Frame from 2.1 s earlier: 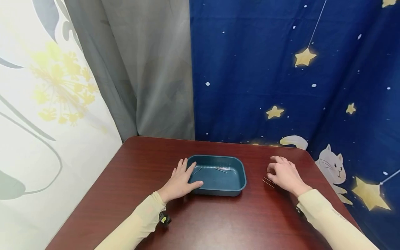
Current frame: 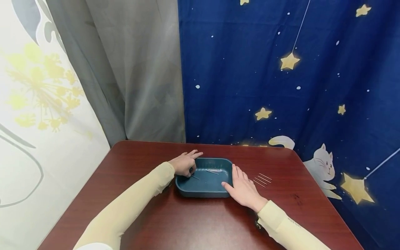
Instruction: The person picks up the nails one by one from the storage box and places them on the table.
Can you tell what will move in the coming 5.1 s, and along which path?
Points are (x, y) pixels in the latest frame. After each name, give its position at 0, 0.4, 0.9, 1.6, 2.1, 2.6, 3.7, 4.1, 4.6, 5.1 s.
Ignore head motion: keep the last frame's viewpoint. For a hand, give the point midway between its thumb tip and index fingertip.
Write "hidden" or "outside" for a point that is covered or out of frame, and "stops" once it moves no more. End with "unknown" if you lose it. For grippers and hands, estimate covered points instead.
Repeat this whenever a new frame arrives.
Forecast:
thin silver nail: (196, 178) (197, 173) (196, 169) (175, 158) (161, 164) (157, 168) stops
left hand: (187, 176) (187, 175) (184, 171) (164, 163) (150, 168) (147, 172) (156, 161) (186, 157) (205, 166) (206, 170)

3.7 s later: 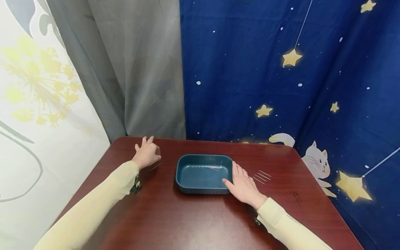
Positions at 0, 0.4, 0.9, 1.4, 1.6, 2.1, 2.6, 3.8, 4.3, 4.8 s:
thin silver nail: hidden hidden hidden hidden hidden (214, 168) (214, 169) (194, 159) (174, 154) (161, 162)
left hand: (155, 158) (186, 154) (205, 163) (206, 167) (206, 167) (207, 167) (207, 166) (184, 162) (163, 159) (153, 165)

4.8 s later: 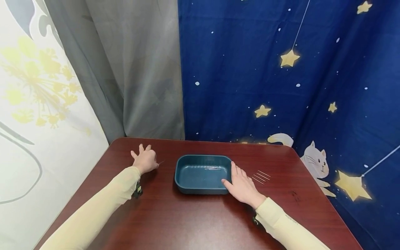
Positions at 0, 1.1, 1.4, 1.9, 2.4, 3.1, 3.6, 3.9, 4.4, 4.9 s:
thin silver nail: hidden hidden hidden hidden hidden hidden hidden hidden (218, 166) (203, 162)
left hand: (152, 166) (161, 159) (181, 156) (207, 167) (215, 169) (217, 169) (217, 171) (216, 170) (212, 165) (195, 161)

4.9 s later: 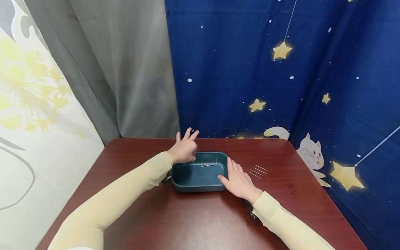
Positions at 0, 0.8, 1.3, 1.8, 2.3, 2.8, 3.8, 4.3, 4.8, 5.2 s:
thin silver nail: (199, 160) (168, 160) hidden hidden hidden (155, 168) stops
left hand: (191, 159) (159, 162) (155, 166) (155, 167) (156, 166) (165, 156) (207, 165) (208, 165) (209, 168) (206, 172)

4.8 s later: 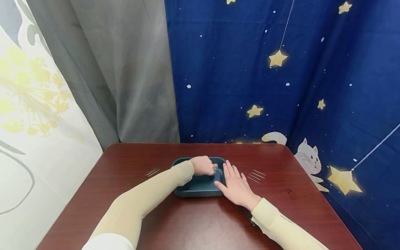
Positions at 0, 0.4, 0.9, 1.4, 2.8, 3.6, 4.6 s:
thin silver nail: hidden hidden hidden (210, 171) (177, 157) hidden (155, 172)
left hand: (208, 172) (205, 176) (205, 177) (205, 174) (169, 157) (154, 172) (148, 176)

